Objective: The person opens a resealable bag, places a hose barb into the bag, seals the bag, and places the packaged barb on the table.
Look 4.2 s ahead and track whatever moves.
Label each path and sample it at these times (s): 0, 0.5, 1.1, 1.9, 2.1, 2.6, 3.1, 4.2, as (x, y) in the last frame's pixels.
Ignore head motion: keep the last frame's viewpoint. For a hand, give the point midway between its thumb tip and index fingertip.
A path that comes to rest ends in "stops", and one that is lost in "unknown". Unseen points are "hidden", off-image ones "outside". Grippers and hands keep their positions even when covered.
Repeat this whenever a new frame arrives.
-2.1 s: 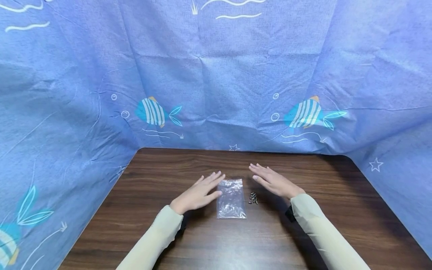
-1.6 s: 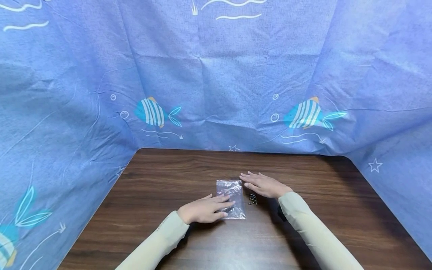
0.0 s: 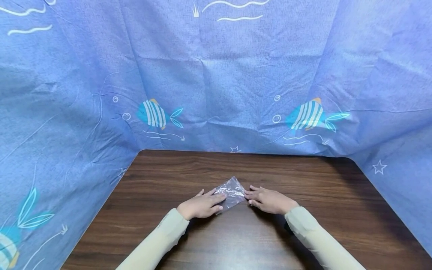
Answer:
left hand: (224, 204) (221, 200) (219, 201) (230, 196) (233, 195) (237, 196) stops
right hand: (248, 200) (246, 207) (242, 211) (245, 191) (245, 191) (243, 194) (242, 194) (238, 193)

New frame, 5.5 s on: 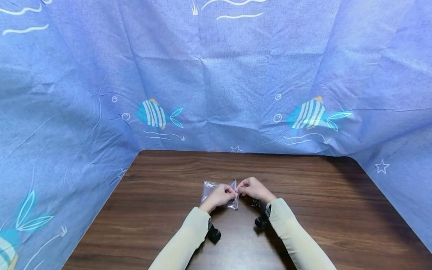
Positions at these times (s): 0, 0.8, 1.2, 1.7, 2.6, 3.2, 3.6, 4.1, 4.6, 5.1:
left hand: (236, 199) (235, 198) (235, 197) (234, 197) (228, 195) (223, 195) (222, 196) (222, 197) (228, 191) (234, 194)
right hand: (238, 192) (237, 192) (239, 192) (240, 192) (242, 193) (244, 194) (246, 196) (246, 196) stops

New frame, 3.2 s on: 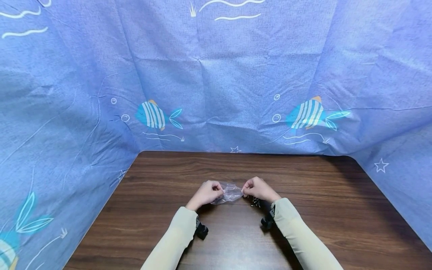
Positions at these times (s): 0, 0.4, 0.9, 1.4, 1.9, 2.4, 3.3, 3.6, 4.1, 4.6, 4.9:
left hand: (223, 195) (222, 197) (222, 197) (228, 191) (234, 194) stops
right hand: (244, 194) (246, 196) (245, 196) (243, 195) (243, 194) (244, 192) (254, 196) stops

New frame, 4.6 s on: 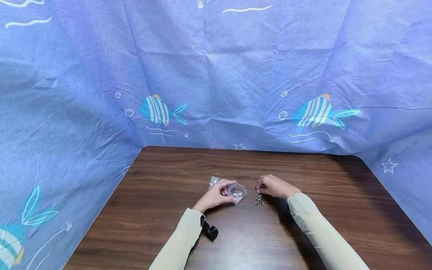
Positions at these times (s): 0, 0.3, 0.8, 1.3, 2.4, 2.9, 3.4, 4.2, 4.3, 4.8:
small metal hose barb: (258, 191) (257, 191) (252, 187) (246, 186) hidden hidden hidden hidden hidden hidden
right hand: (259, 193) (258, 192) (254, 188) (247, 187) (245, 188) (253, 190) (260, 193) stops

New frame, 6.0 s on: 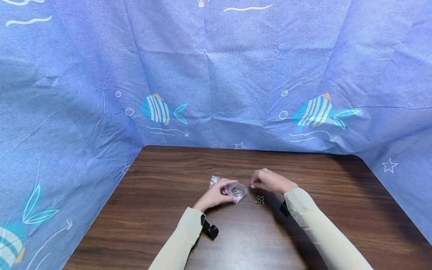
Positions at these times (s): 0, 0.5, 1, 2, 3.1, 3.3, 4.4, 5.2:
right hand: (253, 188) (246, 188) (243, 188) (250, 192) (262, 197) (263, 198) (264, 197) (261, 194)

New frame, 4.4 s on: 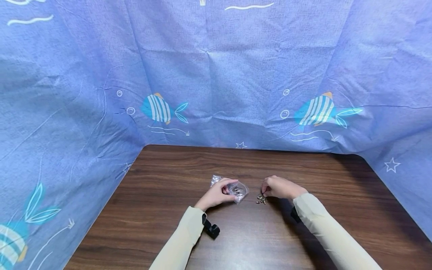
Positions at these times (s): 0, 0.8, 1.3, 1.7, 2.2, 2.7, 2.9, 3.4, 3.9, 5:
small metal hose barb: (262, 194) (259, 192) (252, 187) (246, 186) (243, 186) hidden hidden hidden hidden hidden
right hand: (265, 197) (262, 193) (254, 190) (249, 188) (245, 188) (247, 190) (249, 191) (257, 193) (259, 196) (260, 195)

